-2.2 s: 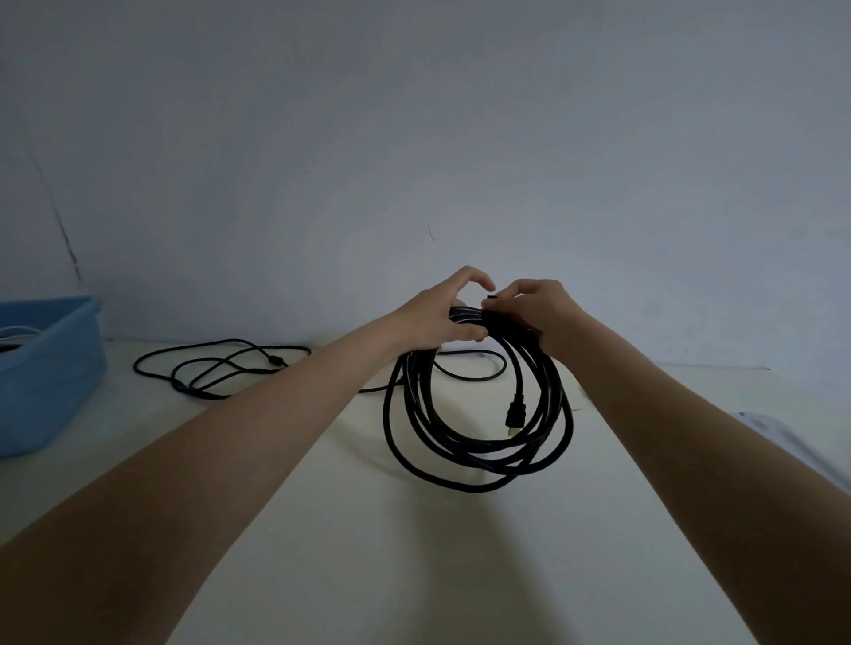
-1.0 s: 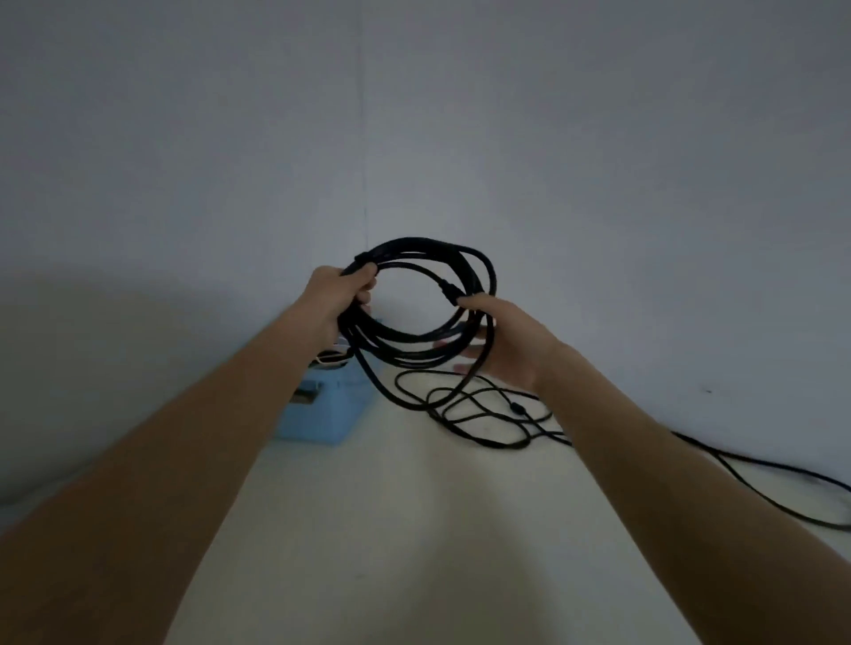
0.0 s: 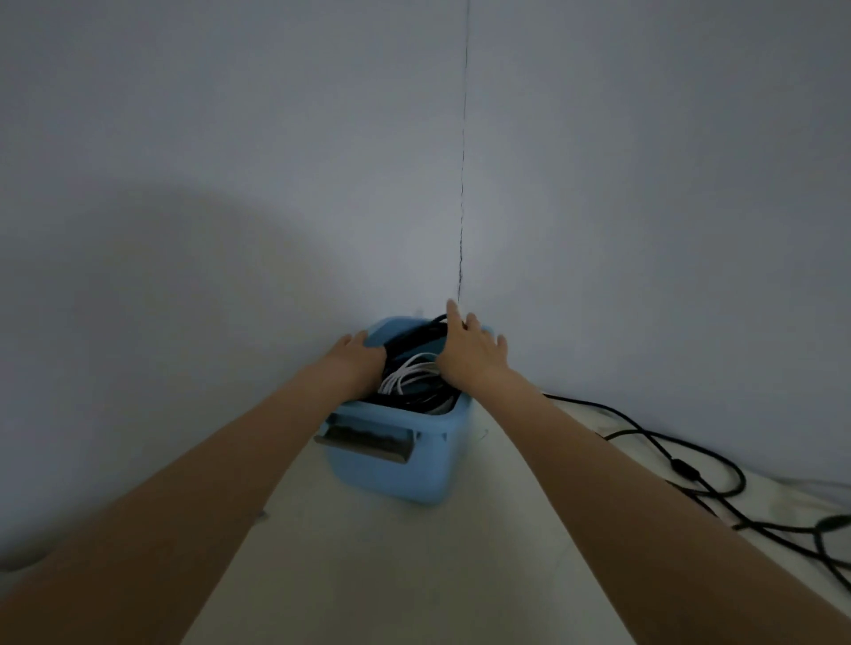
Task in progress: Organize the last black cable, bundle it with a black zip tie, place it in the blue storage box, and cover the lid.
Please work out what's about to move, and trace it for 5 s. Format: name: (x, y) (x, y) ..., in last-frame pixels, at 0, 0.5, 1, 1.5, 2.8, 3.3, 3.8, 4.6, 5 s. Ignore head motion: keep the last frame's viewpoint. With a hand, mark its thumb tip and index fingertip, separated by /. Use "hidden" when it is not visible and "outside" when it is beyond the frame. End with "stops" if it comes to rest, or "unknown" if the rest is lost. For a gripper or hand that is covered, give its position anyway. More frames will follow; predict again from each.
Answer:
thick black HDMI cable: (415, 359) (408, 389) (800, 637) stops
black USB extension cable: (718, 492) (718, 492) (718, 492) (718, 492) outside outside outside outside outside
left hand: (375, 367)/(375, 350) (424, 392)/(406, 395) (646, 383)/(651, 377) outside unknown
right hand: (445, 349)/(458, 309) (427, 362)/(440, 364) (666, 400)/(659, 400) outside unknown

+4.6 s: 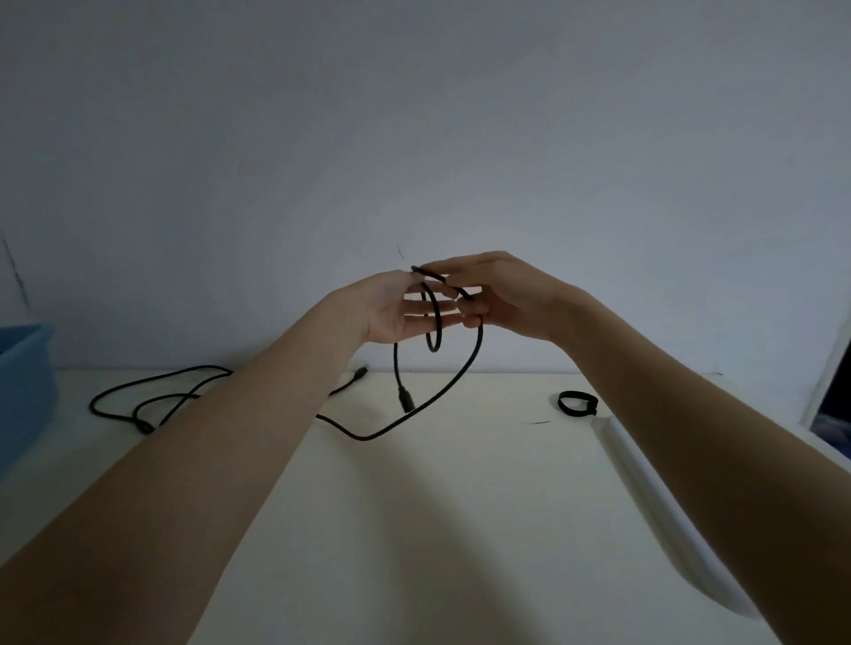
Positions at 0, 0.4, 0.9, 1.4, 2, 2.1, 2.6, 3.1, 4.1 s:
black USB extension cable: (432, 352) (444, 336) (392, 342) (436, 386) (442, 333) (442, 333) (410, 389) (411, 377) (414, 348)
left hand: (441, 286)/(453, 294) (425, 251)/(460, 260) (353, 186)/(379, 193) (452, 306)/(470, 319) (433, 241)/(454, 246) (439, 230)/(460, 234) (438, 318)/(468, 333) (382, 302)/(385, 322) (423, 267)/(453, 289)
right hand: (445, 285)/(415, 279) (437, 312)/(444, 320) (479, 322)/(522, 334) (477, 291)/(462, 299) (427, 332)/(474, 374) (421, 355)/(477, 378) (456, 343)/(480, 334) (439, 242)/(419, 259) (416, 333)/(462, 335)

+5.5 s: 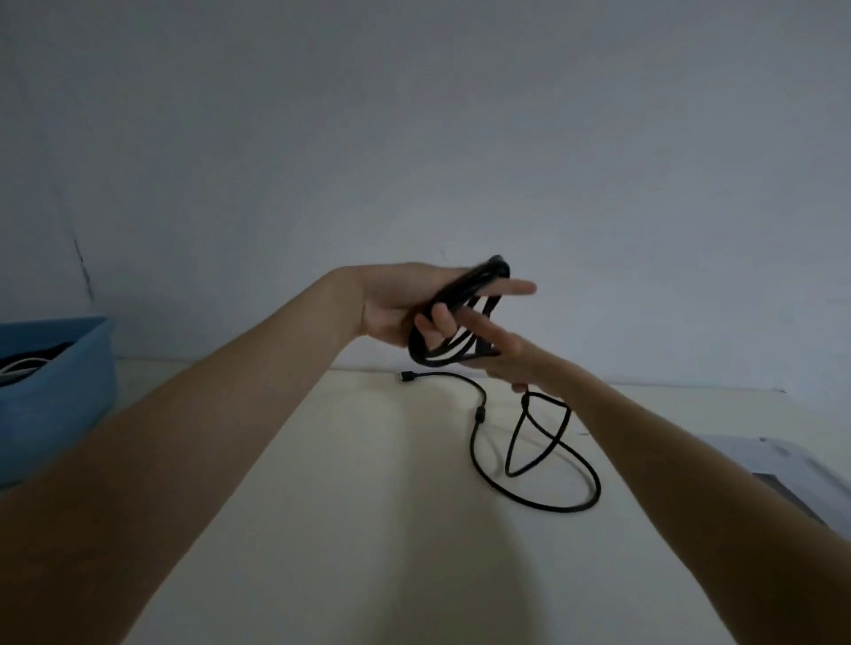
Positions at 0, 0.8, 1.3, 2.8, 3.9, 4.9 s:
black USB extension cable: (465, 332) (405, 331) (444, 292) (432, 361) (404, 353) (439, 328)
left hand: (487, 270)/(523, 291) (403, 284)/(414, 301) (471, 219)/(494, 243) (466, 324)/(476, 354) (446, 321)/(459, 352) (465, 294)/(498, 322)
right hand: (456, 360)/(483, 379) (431, 264)/(471, 277) (434, 324)/(456, 346) (477, 311)/(506, 319) (473, 311)/(498, 324) (434, 372)/(463, 365)

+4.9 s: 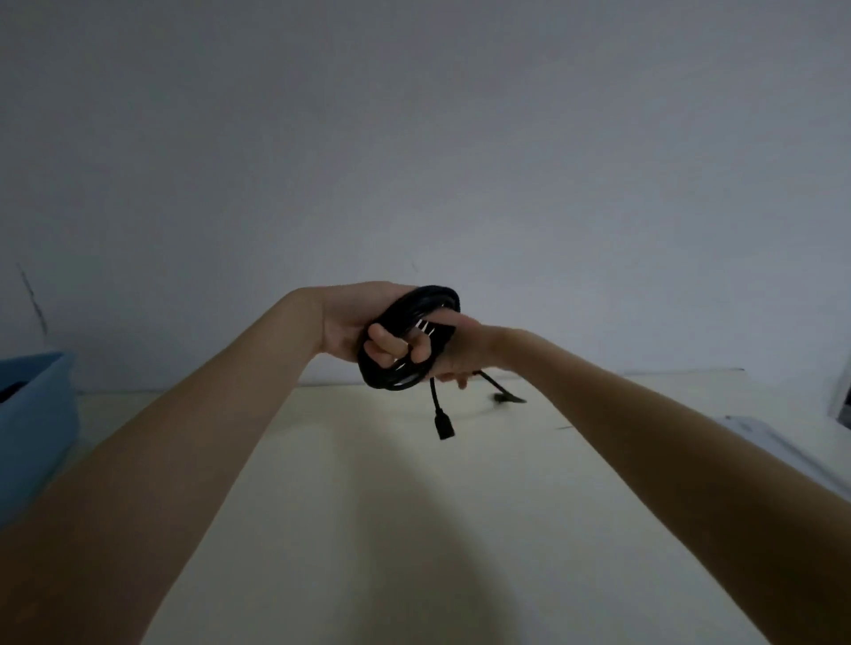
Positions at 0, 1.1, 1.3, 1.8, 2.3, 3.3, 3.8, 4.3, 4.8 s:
black USB extension cable: (410, 338) (400, 315) (411, 314) (423, 298) (420, 296) (381, 286) (458, 304) (510, 340) (521, 328)
left hand: (432, 303)/(466, 328) (434, 287)/(448, 304) (438, 290)/(453, 307) (423, 266)/(440, 279) (434, 273)/(435, 281) (387, 254)/(383, 264) (472, 312)/(472, 286) (505, 282)/(507, 313) (481, 281)/(508, 302)
right hand: (409, 382)/(437, 373) (435, 357)/(439, 360) (453, 276)/(429, 304) (418, 305)/(402, 309) (427, 320)/(431, 334) (418, 349)/(421, 357) (476, 307)/(456, 305) (519, 315)/(524, 328) (534, 297)/(536, 315)

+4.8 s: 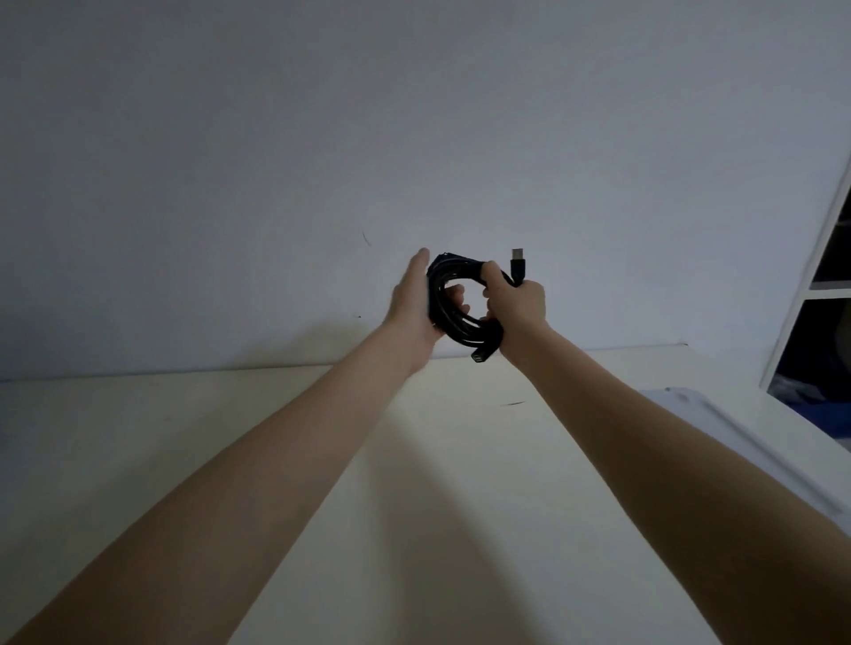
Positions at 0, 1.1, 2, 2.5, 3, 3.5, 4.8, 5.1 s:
black USB extension cable: (467, 303) (531, 366) (464, 375) (438, 377) (434, 377) (442, 378) (434, 396) (434, 390)
black cable tie strap: hidden hidden (546, 382) (466, 375) (452, 355) (466, 359) (472, 362) (475, 356)
left hand: (426, 255)/(454, 276) (523, 347)/(524, 350) (480, 336)/(472, 358) (457, 336)/(450, 354) (454, 333)/(441, 345) (462, 326)/(451, 347) (465, 350)/(458, 362) (459, 345)/(453, 357)
right hand: (480, 272)/(482, 290) (512, 320)/(525, 327) (541, 375)/(546, 381) (479, 368)/(478, 373) (461, 349)/(462, 353) (461, 364)/(485, 353) (489, 352)/(486, 353) (495, 346)/(491, 348)

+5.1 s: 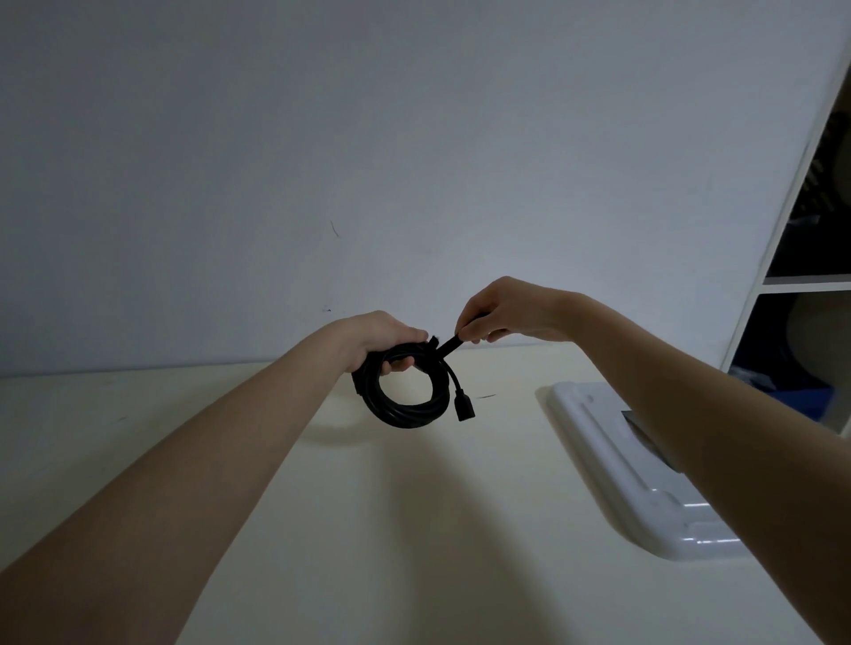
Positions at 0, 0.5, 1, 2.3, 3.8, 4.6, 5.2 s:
black USB extension cable: (403, 384) (422, 389) (433, 381) (398, 331) (422, 346) (393, 328) (111, 386)
black cable tie strap: (443, 350) (462, 342) (465, 346) (395, 308) (442, 305) (390, 292) (105, 349)
left hand: (429, 339)/(423, 351) (460, 334)/(456, 355) (466, 333)/(467, 341) (391, 291)/(390, 304) (433, 323)/(445, 301) (375, 311)/(388, 306) outside
right hand: (463, 339)/(459, 342) (462, 335)/(461, 337) (462, 350)/(445, 359) (399, 337)/(396, 303) (441, 311)/(443, 312) (389, 304)/(393, 294) (112, 357)/(124, 342)

